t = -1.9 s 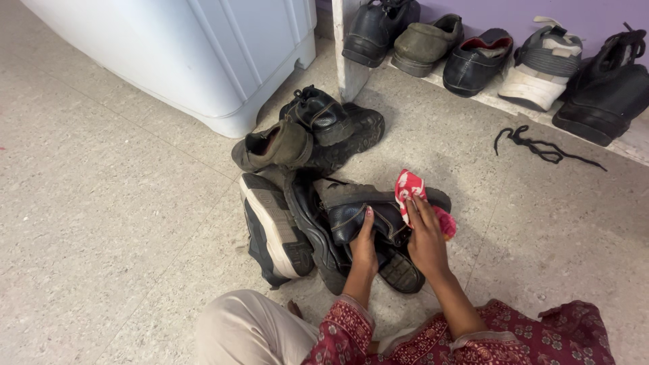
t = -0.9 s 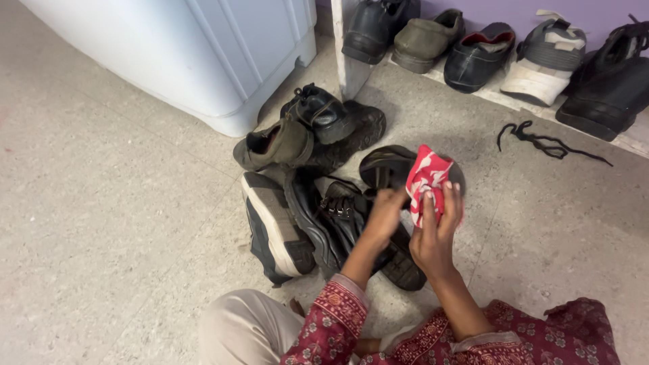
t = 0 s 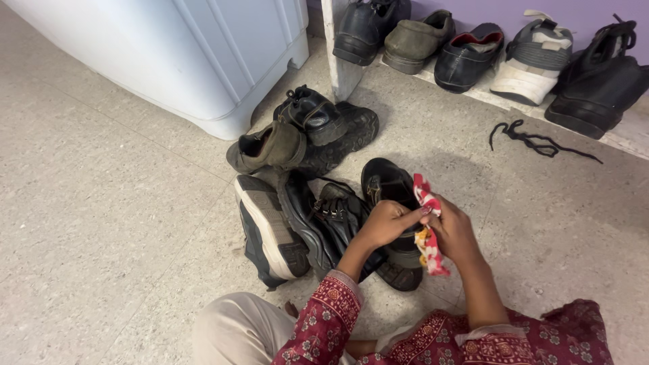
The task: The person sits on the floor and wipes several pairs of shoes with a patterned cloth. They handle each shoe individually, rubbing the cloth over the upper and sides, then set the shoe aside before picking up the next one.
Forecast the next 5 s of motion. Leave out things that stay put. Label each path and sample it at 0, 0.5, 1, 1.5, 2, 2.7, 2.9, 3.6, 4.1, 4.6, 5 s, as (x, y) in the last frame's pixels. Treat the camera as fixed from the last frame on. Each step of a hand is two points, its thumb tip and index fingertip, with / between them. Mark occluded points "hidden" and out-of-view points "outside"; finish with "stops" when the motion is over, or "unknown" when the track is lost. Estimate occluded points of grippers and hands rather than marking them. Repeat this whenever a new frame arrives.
black leather shoe with tan stitching: (396, 203) (406, 192) (383, 202) (388, 200) (385, 210) (379, 213) stops
red and white patterned cloth: (427, 223) (431, 201) (408, 213) (387, 218) (420, 200) (379, 206) (409, 204) (402, 202) (384, 208) (384, 207) (388, 205)
left hand: (422, 211)/(399, 230) (416, 180)/(419, 186) (352, 197)/(343, 207) (377, 197)/(367, 198) (382, 182)/(368, 195) (362, 186)/(346, 188) (360, 187)/(347, 189) stops
right hand: (419, 210)/(425, 191) (430, 204)/(432, 190) (415, 209)/(426, 204) (378, 244)/(386, 224) (414, 216)/(422, 197) (380, 235)/(374, 208) (399, 222)/(407, 197) (396, 227)/(396, 202) (388, 237)/(376, 213) (387, 236)/(375, 215) (388, 235)/(380, 210)

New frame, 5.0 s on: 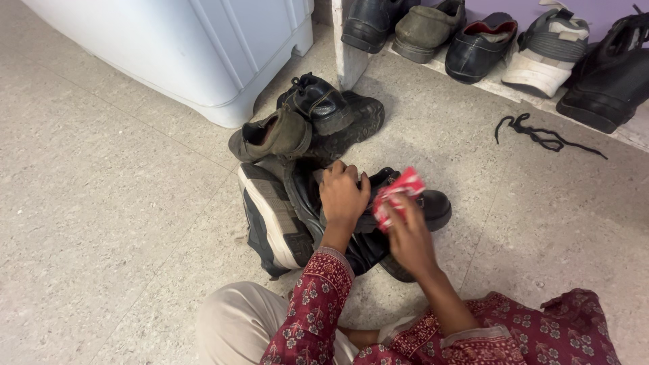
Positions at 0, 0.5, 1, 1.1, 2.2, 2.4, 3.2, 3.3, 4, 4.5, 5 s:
red and white patterned cloth: (396, 196) (425, 198) (424, 195) (423, 198) (417, 196) (428, 198) (429, 197) (422, 197) (443, 203) (445, 207) (440, 202)
left hand: (365, 175)/(355, 177) (388, 183)/(376, 185) (410, 193)/(374, 177) (410, 192)/(374, 178) (396, 192)/(384, 180) (407, 186)/(389, 189) (393, 190)/(385, 197) (392, 193)/(385, 199) (391, 187)/(377, 201) (391, 185)/(379, 198) (392, 192)/(381, 205)
right hand: (395, 225)/(388, 200) (416, 215)/(419, 192) (416, 216)/(418, 193) (416, 215)/(419, 192) (410, 219)/(407, 193) (418, 221)/(418, 193) (421, 214)/(426, 188) (412, 215)/(418, 190) (429, 216)/(441, 192) (425, 219)/(448, 198) (426, 215)/(446, 193)

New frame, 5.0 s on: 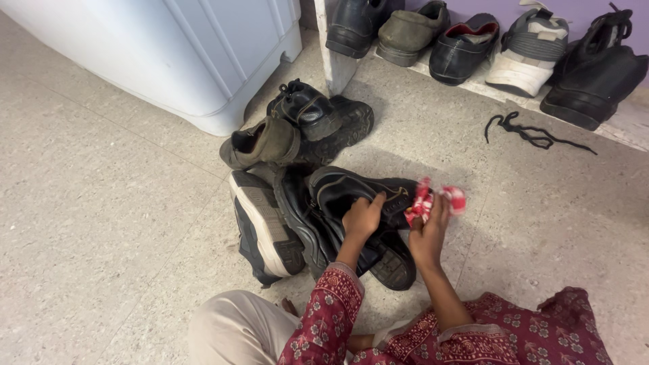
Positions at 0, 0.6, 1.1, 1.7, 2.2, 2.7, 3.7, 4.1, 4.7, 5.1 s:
black leather shoe with tan stitching: (375, 198) (379, 207) (379, 208) (378, 209) (379, 208) (380, 208) (380, 207) (374, 198) (324, 188) (325, 185)
red and white patterned cloth: (432, 202) (380, 195) (386, 195) (396, 195) (412, 196) (412, 197) (377, 184) (379, 175) (332, 167) (293, 172)
left hand: (383, 194)/(374, 207) (366, 194)/(367, 211) (368, 193)/(365, 208) (368, 194)/(364, 205) (368, 193)/(363, 204) (369, 194)/(363, 203) (365, 194)/(371, 196) (374, 188)/(379, 201) (298, 187)/(309, 187) (275, 194)/(304, 186)
right hand: (418, 215)/(437, 192) (384, 222)/(384, 199) (391, 226)/(380, 205) (398, 221)/(395, 202) (409, 218)/(406, 200) (410, 217)/(408, 198) (380, 210)/(373, 189) (384, 203)/(376, 181) (340, 194)/(331, 173) (308, 202)/(294, 182)

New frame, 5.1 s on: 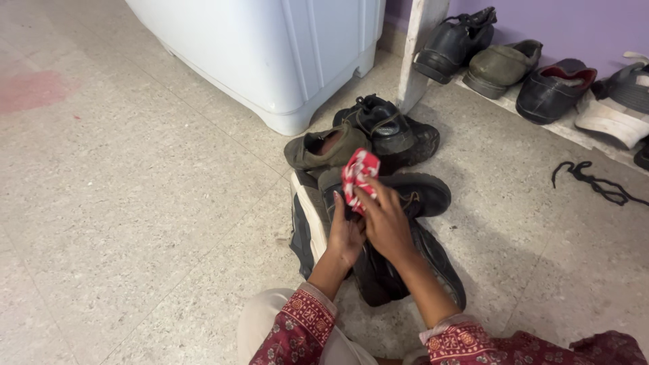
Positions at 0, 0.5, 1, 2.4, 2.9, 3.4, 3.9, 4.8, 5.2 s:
black leather shoe with tan stitching: (383, 197) (384, 194) (383, 194) (450, 176) (488, 205) (480, 221) (480, 234) (433, 224) (431, 225)
red and white patterned cloth: (360, 177) (366, 179) (388, 184) (478, 200) (533, 199) (504, 225) (497, 227) (425, 214) (435, 213)
left hand: (335, 196)/(360, 193) (341, 199)/(364, 199) (341, 198)/(362, 204) (470, 180)/(472, 180) (496, 192)/(502, 219) (489, 188)/(487, 217) (470, 183)/(472, 217) (403, 191)/(396, 196) (413, 201)/(405, 204)
right hand: (369, 210)/(360, 188) (368, 210)/(364, 190) (379, 207)/(385, 187) (472, 204)/(494, 181) (519, 216)/(525, 198) (500, 226)/(513, 202) (496, 219)/(495, 205) (422, 244)/(417, 223) (433, 241)/(427, 220)

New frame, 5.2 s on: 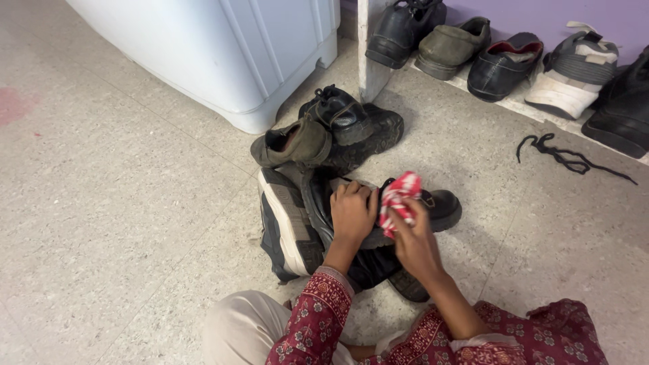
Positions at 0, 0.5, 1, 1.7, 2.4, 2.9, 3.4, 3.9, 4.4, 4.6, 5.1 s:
black leather shoe with tan stitching: (396, 213) (394, 213) (394, 214) (397, 213) (396, 212) (388, 208) (387, 203) (389, 205) (389, 206) (388, 205) (383, 203)
red and white patterned cloth: (400, 201) (404, 202) (423, 204) (417, 205) (433, 217) (426, 216) (429, 209) (436, 214) (434, 216) (436, 211) (420, 226)
left hand: (376, 190)/(370, 195) (377, 193)/(371, 196) (377, 193)/(371, 195) (404, 201)/(388, 205) (414, 215)/(400, 209) (411, 218)/(380, 206) (421, 216)/(386, 193) (406, 223)/(394, 202) (398, 223)/(396, 203) (395, 223)/(397, 205) (400, 219)/(408, 192)
right hand: (399, 229)/(392, 209) (405, 227)/(399, 205) (417, 222)/(415, 198) (413, 229)/(415, 197) (434, 218)/(440, 196) (433, 222)/(432, 201) (435, 224)/(430, 206) (438, 228)/(432, 207) (433, 232)/(430, 208) (433, 229)/(430, 203) (424, 227)/(431, 211)

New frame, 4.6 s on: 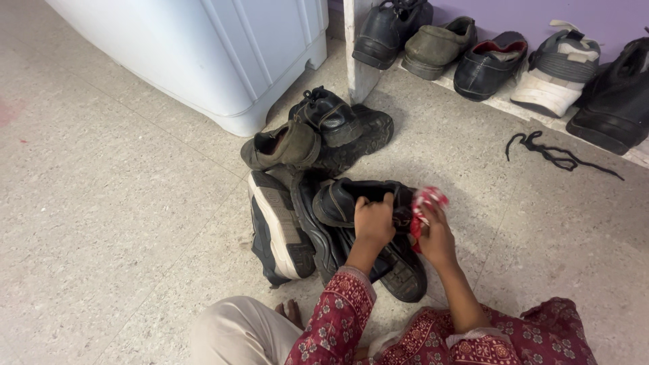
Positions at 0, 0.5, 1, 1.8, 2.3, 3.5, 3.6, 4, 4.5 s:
black leather shoe with tan stitching: (379, 206) (373, 204) (385, 220) (390, 212) (390, 211) (388, 211) (389, 211) (379, 171) (402, 170)
red and white patterned cloth: (427, 211) (411, 226) (442, 200) (416, 199) (416, 200) (433, 208) (434, 207) (421, 195) (422, 194)
left hand: (387, 224)/(388, 206) (391, 219)/(398, 192) (389, 257)/(409, 238) (390, 199)/(392, 225) (390, 200)/(393, 224) (391, 204)/(383, 210) (391, 201)/(379, 207) (401, 182)/(392, 173) (412, 168)/(418, 178)
right hand: (425, 228)/(421, 203) (416, 227)/(422, 211) (444, 208)/(444, 193) (419, 218)/(417, 201) (415, 221)/(417, 198) (437, 224)/(432, 195) (438, 222)/(432, 195) (424, 215)/(421, 190) (414, 216)/(420, 192)

